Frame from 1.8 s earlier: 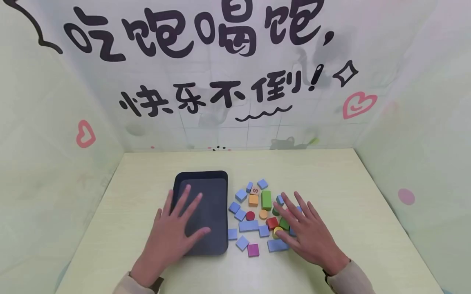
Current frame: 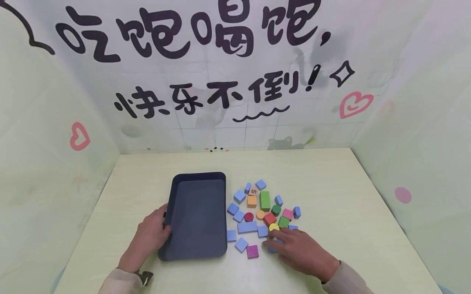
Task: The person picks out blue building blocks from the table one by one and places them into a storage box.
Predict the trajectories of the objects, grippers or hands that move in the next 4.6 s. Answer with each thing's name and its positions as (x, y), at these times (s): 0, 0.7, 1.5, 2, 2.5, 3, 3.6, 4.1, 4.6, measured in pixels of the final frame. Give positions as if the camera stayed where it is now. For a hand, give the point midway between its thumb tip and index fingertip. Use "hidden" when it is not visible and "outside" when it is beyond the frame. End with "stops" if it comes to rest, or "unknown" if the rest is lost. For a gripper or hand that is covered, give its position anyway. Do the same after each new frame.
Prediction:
long blue rectangular block: (274, 247) (274, 246) (273, 244) (245, 231) (218, 219) (202, 227) (205, 232) stops
right hand: (264, 250) (263, 252) (261, 248) (241, 228) (207, 215) (189, 228) (194, 237) (194, 236) (196, 231)

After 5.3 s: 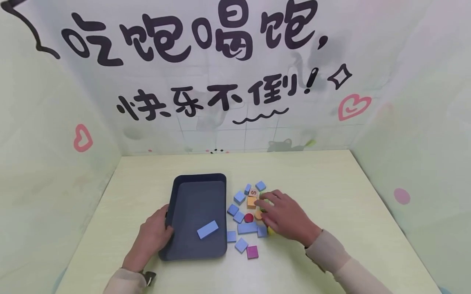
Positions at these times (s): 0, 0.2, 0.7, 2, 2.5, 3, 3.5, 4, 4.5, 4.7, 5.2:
right hand: (251, 209) (269, 206) (290, 209) (285, 216) (288, 215) (282, 206) (262, 204) (232, 205) (207, 214) (202, 214) (207, 219)

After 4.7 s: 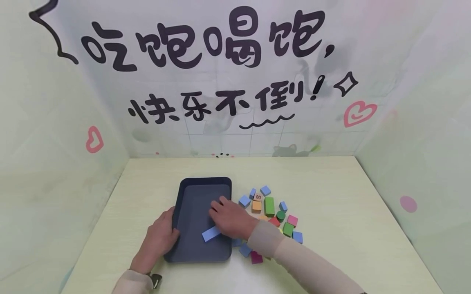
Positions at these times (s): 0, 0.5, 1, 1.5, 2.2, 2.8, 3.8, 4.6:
right hand: (208, 216) (212, 221) (212, 222) (215, 212) (268, 201) (272, 203) (270, 206) (258, 197)

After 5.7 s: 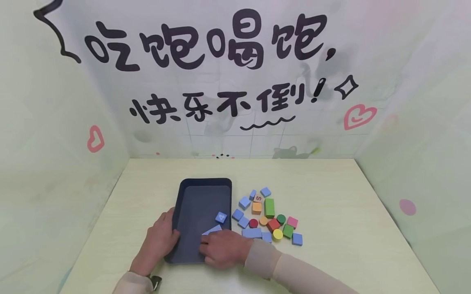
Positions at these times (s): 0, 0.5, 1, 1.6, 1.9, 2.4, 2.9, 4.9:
right hand: (200, 254) (201, 253) (201, 252) (203, 240) (212, 224) (230, 204) stops

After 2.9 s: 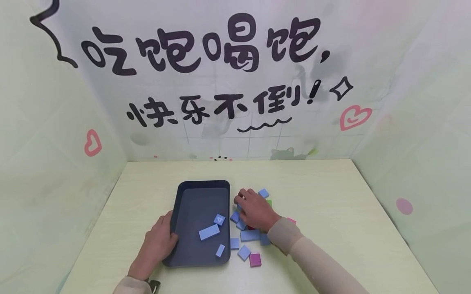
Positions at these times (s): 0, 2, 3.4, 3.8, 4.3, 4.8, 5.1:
thick blue square block: (240, 207) hidden hidden hidden hidden (204, 250) (204, 250)
right hand: (232, 206) (229, 207) (190, 257) (191, 258) (190, 254) (205, 233) (222, 217)

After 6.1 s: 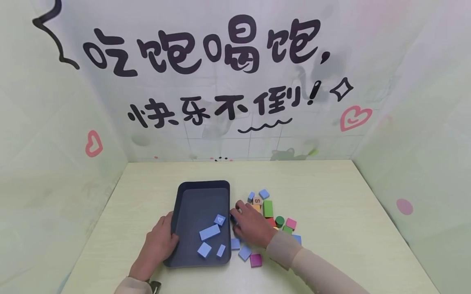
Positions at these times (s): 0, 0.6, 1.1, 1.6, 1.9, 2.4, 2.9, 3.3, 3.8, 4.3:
blue square block: (233, 219) (233, 219) hidden hidden hidden hidden hidden hidden hidden (209, 221)
right hand: (226, 219) (226, 218) (226, 215) (223, 212) (214, 215) (198, 220) (197, 221) (197, 224) (197, 222) (202, 216)

